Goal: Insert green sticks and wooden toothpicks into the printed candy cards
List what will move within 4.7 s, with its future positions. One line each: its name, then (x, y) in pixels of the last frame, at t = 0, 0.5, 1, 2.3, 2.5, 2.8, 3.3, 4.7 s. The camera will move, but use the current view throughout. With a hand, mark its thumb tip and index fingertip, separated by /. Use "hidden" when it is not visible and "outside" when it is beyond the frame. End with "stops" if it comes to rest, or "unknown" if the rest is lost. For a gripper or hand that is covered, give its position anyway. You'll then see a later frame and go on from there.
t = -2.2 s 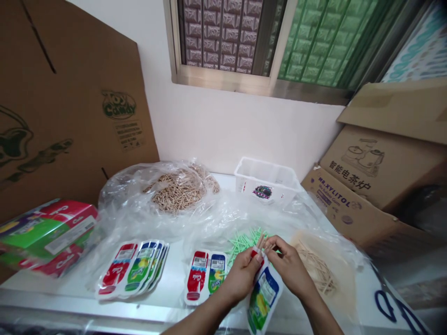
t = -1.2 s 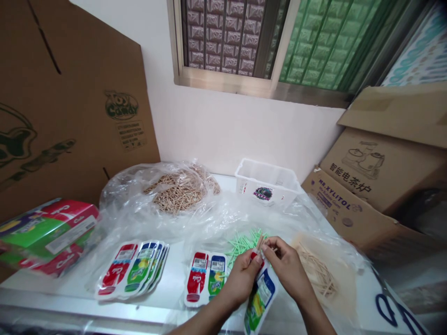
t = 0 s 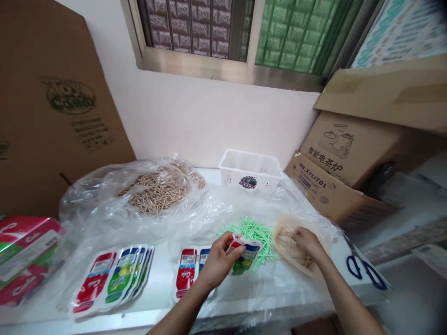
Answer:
red, blue and green candy pouch: (244, 253) (248, 250) (242, 251) (203, 264) (158, 293) (115, 287) (110, 281) (110, 281)
red, blue and green candy pouch: (194, 271) (194, 271) (194, 271) (194, 271) (194, 271) (194, 271) (190, 283) (197, 273)
left hand: (245, 248)/(243, 244) (250, 250)/(247, 245) (245, 253)/(246, 250) (190, 266)/(194, 266) (146, 280)/(148, 263) (106, 274)/(101, 253) (183, 275)/(177, 280) (213, 249)/(211, 256)
right hand: (292, 233)/(291, 236) (284, 224)/(282, 217) (250, 245)/(240, 241) (209, 270)/(206, 267) (168, 287)/(171, 291) (130, 284)/(132, 283) (193, 306)/(195, 312) (262, 240)/(255, 236)

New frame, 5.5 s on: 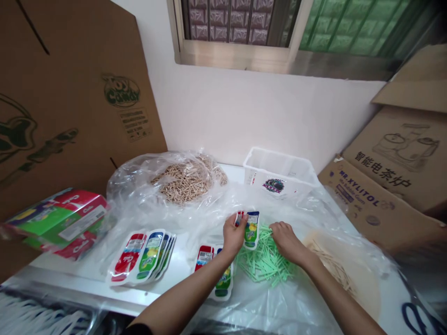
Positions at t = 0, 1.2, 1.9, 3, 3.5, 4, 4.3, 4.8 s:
red, blue and green candy pouch: (247, 229) (263, 215) (262, 218) (260, 240) (257, 259) (255, 254) (252, 257) (249, 253)
bunch of green sticks: hidden (274, 225) (269, 237) (272, 238) (276, 240) (276, 253) (272, 258) (270, 254)
left hand: (246, 216)/(246, 223) (258, 211)/(262, 221) (259, 212)/(262, 218) (263, 231)/(260, 237) (267, 248)/(264, 252) (261, 250)/(256, 255) (252, 252)/(254, 253) (251, 250)/(253, 252)
right hand: (278, 235)/(271, 233) (278, 220)/(272, 225) (271, 246)/(269, 250) (270, 243)/(268, 242) (273, 247)/(271, 248) (280, 266)/(273, 257) (277, 268)/(276, 274) (275, 263)/(275, 269)

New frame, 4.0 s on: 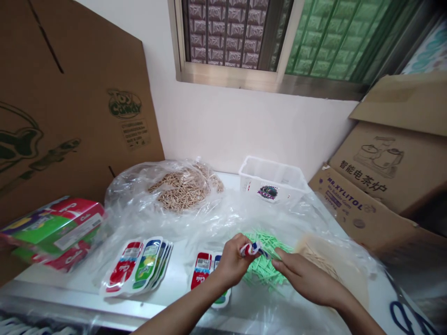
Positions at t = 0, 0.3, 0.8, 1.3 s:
left hand: (257, 252)/(253, 256) (248, 254)/(250, 255) (248, 253)/(250, 254) (244, 259)/(253, 255)
right hand: (275, 265)/(268, 258) (272, 266)/(272, 273) (270, 262)/(271, 270) (268, 265)/(268, 276)

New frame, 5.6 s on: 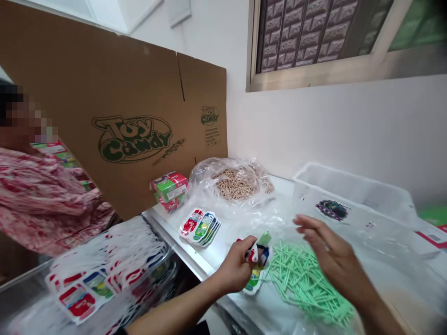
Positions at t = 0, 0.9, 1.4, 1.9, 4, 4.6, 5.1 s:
red, blue and green candy pouch: (257, 259) hidden hidden (146, 288) hidden hidden (283, 259)
bunch of green sticks: (264, 240) hidden hidden (140, 257) hidden hidden hidden
clear plastic bag: hidden (53, 305) outside (184, 247) outside outside outside
right hand: (313, 236)/(304, 220) (164, 220)/(165, 221) outside/(10, 330) (193, 246)/(196, 242) outside unknown

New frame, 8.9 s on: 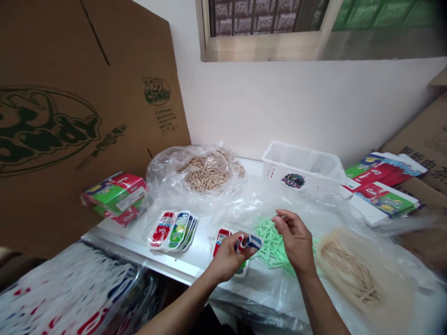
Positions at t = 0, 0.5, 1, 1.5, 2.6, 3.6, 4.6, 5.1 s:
red, blue and green candy pouch: (248, 244) (276, 248) (285, 254) (288, 253) (289, 232) (348, 226) (306, 249) (294, 251)
small bunch of wooden toothpicks: hidden hidden hidden hidden (354, 256) (360, 245) (325, 239) (308, 242)
left hand: (257, 250)/(254, 248) (280, 250)/(278, 245) (290, 245)/(283, 246) (294, 246)/(289, 246) (296, 228)/(290, 233) (351, 221)/(348, 228) (312, 238)/(313, 245) (298, 242)/(300, 248)
right hand: (274, 221)/(272, 213) (288, 253)/(280, 244) (372, 287)/(361, 279) (350, 260)/(354, 257) (358, 258)/(353, 258) (370, 235)/(361, 240) (331, 248)/(334, 259) (314, 254)/(311, 258)

